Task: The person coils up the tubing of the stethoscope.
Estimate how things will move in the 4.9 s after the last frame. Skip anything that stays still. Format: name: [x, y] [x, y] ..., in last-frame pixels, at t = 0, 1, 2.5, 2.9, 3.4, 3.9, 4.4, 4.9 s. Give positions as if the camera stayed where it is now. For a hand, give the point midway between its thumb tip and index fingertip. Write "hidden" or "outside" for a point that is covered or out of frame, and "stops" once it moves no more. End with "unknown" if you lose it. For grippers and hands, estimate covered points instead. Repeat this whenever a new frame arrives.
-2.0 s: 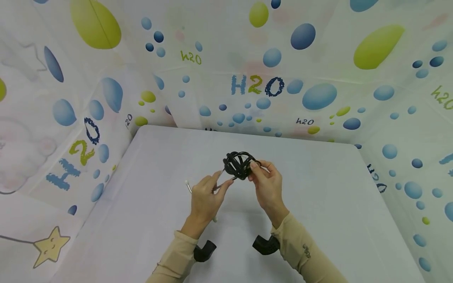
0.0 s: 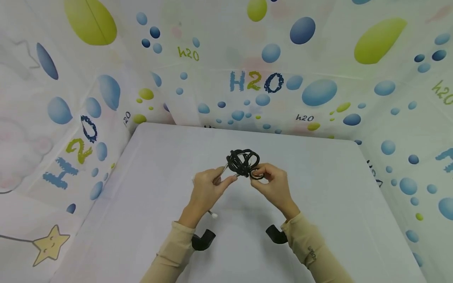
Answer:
black stethoscope: [241, 164] [240, 170] [250, 190] [250, 193] [248, 196] [253, 199] [252, 200] [248, 195]
left hand: [226, 178] [224, 181] [228, 201] [228, 203] [228, 203] [230, 206] [230, 207] [227, 204]
right hand: [248, 176] [261, 158] [264, 148] [262, 153] [259, 158] [254, 159] [254, 169] [249, 182]

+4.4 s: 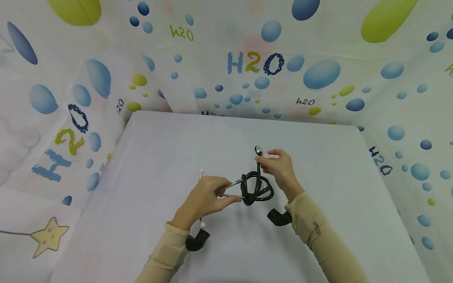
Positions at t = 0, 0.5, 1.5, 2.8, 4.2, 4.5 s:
black stethoscope: [253, 188] [249, 183] [251, 182] [242, 159] [239, 156] [237, 157]
left hand: [231, 196] [228, 194] [230, 193] [223, 170] [223, 174] [220, 175]
right hand: [254, 156] [250, 170] [249, 174] [245, 175] [234, 172] [232, 173]

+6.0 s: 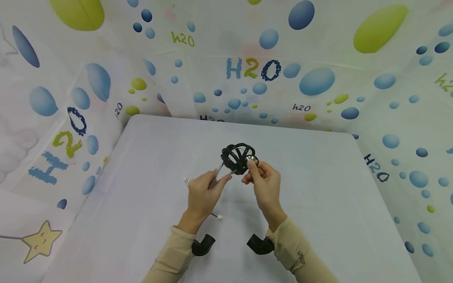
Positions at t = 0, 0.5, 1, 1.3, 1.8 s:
black stethoscope: [236, 159] [238, 166] [241, 171] [237, 170] [236, 170]
left hand: [220, 178] [222, 183] [223, 187] stops
right hand: [242, 164] [240, 171] [245, 174] [243, 174] [240, 174]

